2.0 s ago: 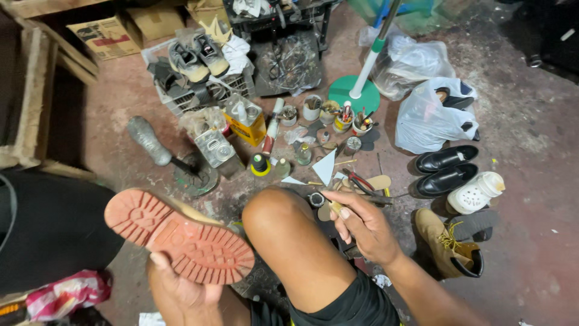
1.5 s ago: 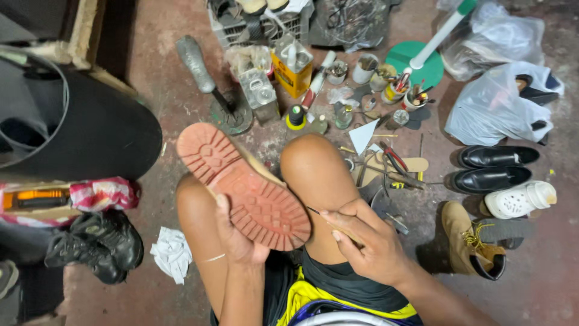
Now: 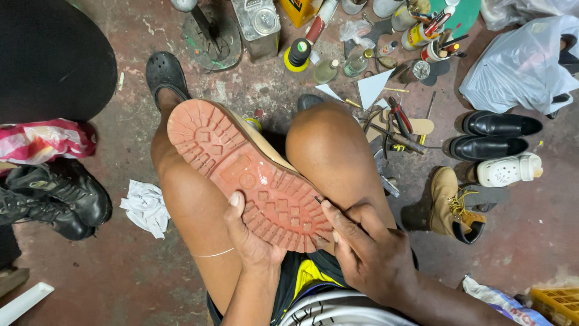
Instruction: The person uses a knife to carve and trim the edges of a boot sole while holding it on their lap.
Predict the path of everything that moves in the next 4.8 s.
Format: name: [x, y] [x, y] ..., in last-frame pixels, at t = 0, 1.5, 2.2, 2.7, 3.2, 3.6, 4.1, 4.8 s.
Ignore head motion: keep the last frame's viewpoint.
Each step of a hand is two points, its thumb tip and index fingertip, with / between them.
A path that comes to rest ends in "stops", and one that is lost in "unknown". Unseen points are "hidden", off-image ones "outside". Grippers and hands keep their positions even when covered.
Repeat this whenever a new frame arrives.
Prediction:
tan boot with red sole: [249, 175] [249, 179] [253, 177] [251, 175] [248, 179] [262, 177] [264, 183] [261, 185]
small wooden-handled carving tool: [333, 217] [323, 210] [339, 223] [330, 210] [319, 203] [351, 208] [336, 220] [330, 219]
left hand: [234, 197]/[260, 171] [235, 200]/[258, 171] [238, 199]/[260, 172] [237, 198]/[264, 173] [237, 204]/[265, 175] [244, 200]/[276, 184] [246, 206]/[275, 189] [246, 209]/[272, 188]
right hand: [341, 236]/[329, 205] [333, 228]/[318, 197] [343, 226]/[328, 200] [337, 223]/[323, 195] [334, 221]/[313, 191] [355, 219]/[338, 190] [343, 234]/[329, 208] [340, 233]/[325, 207]

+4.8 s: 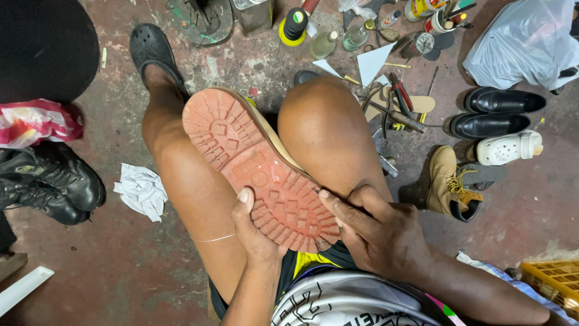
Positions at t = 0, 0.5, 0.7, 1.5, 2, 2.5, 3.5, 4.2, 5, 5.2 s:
tan boot with red sole: [260, 169] [257, 170] [257, 171] [263, 170] [262, 171] [258, 169] [263, 168] [260, 168] [254, 168] [247, 171]
small wooden-handled carving tool: [331, 206] [326, 202] [321, 201] [334, 207] [327, 206] [322, 199] [350, 205] [314, 196] [382, 197] [378, 217]
left hand: [244, 195]/[271, 173] [243, 199]/[269, 171] [243, 197]/[271, 174] [247, 194]/[274, 170] [245, 197]/[271, 172] [244, 192]/[274, 177] [243, 188]/[277, 175] [246, 193]/[273, 174] [232, 185]/[264, 161] [227, 194]/[255, 159]
right hand: [341, 221]/[326, 194] [336, 218]/[321, 190] [334, 217]/[315, 188] [341, 214]/[325, 187] [337, 215]/[316, 188] [337, 207]/[311, 185] [337, 207]/[315, 184] [329, 204]/[303, 180] [376, 205]/[358, 169] [369, 219]/[359, 188]

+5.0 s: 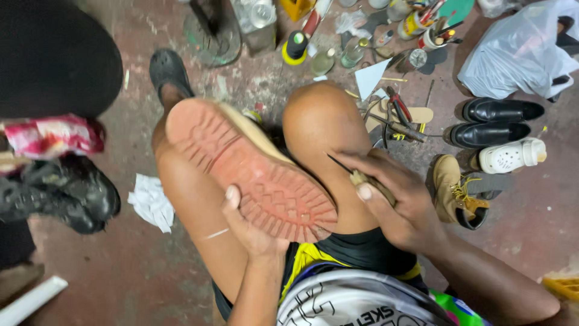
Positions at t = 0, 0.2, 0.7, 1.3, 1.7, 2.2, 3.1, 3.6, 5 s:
tan boot with red sole: [251, 170] [245, 173] [243, 168] [237, 171] [235, 171] [231, 170] [228, 169] [227, 169] [232, 173]
small wooden-handled carving tool: [365, 181] [364, 203] [338, 195] [336, 203] [330, 201] [324, 197] [317, 192] [312, 192] [332, 209]
left hand: [230, 186]/[260, 164] [226, 194]/[252, 162] [276, 206]/[267, 173] [277, 209]/[262, 177] [279, 208]/[263, 176] [280, 207]/[262, 177] [272, 198]/[257, 171] [270, 196]/[253, 169] [274, 206]/[263, 178]
right hand: [360, 189]/[340, 157] [357, 205]/[344, 176] [340, 206]/[330, 176] [343, 211]/[327, 186] [337, 217]/[325, 188] [333, 212]/[318, 183] [332, 210]/[308, 182] [327, 212]/[304, 181] [340, 222]/[329, 193]

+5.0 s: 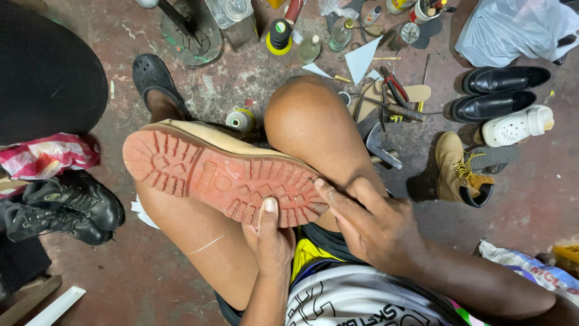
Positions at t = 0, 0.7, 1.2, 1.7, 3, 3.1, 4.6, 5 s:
tan boot with red sole: [224, 173] [236, 174] [172, 198] [167, 188] [247, 177] [253, 176] [261, 177] [262, 177]
small wooden-handled carving tool: [329, 201] [387, 188] [397, 125] [377, 127] hidden hidden hidden hidden
large knife with dark handle: [384, 152] [384, 152] [384, 152] [384, 152] [536, 111] [553, 124] [363, 162] [364, 163]
left hand: [271, 203]/[257, 175] [276, 212]/[265, 182] [220, 245]/[204, 208] [237, 213]/[219, 178] [273, 225]/[266, 189] [279, 225]/[277, 192] [287, 216]/[279, 188] [290, 217]/[279, 189]
right hand: [339, 213]/[324, 186] [381, 193]/[371, 162] [398, 120]/[390, 109] [367, 121]/[378, 119] [564, 77]/[535, 88] outside/[540, 99] [349, 177]/[346, 197] [350, 184]/[347, 202]

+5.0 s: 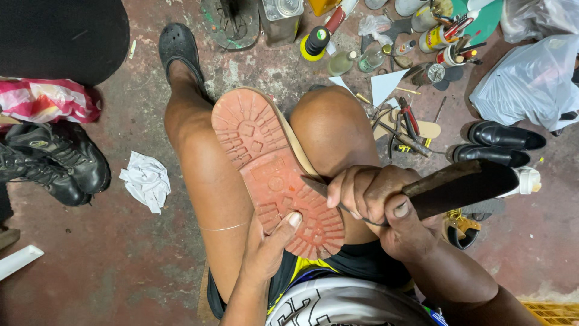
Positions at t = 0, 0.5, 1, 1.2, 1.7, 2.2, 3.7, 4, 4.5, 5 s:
large knife with dark handle: [421, 190] [419, 190] [408, 194] [402, 195] [382, 183] [348, 178] [321, 254] stops
left hand: [295, 220]/[290, 189] [296, 218]/[290, 187] [295, 217]/[290, 188] [292, 215]/[288, 186] [296, 215]/[296, 190] [298, 214]/[293, 191] [296, 215]/[282, 188] [295, 220]/[285, 198] stops
right hand: [404, 206]/[381, 222] [402, 209]/[379, 221] [394, 206]/[378, 225] [388, 203]/[375, 222] [363, 190]/[367, 214] [333, 195]/[341, 207] [306, 316]/[311, 276] [298, 304]/[312, 276] [301, 300]/[315, 277] [307, 297]/[312, 275]

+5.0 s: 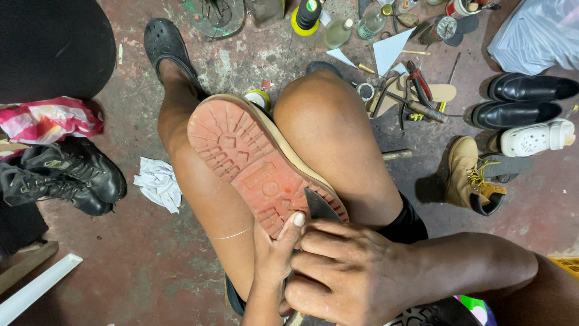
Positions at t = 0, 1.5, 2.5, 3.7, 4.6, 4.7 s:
large knife with dark handle: [318, 263] [372, 223] [367, 187] [411, 188] [364, 183] [375, 171]
left hand: [298, 218]/[287, 197] [299, 217]/[285, 188] [297, 213]/[287, 191] [300, 218]/[280, 186] stops
right hand: [306, 312]/[309, 289] [341, 252]/[350, 240] [334, 207]/[336, 215] [385, 211]/[372, 223] [338, 208]/[349, 211] [361, 197]/[360, 203]

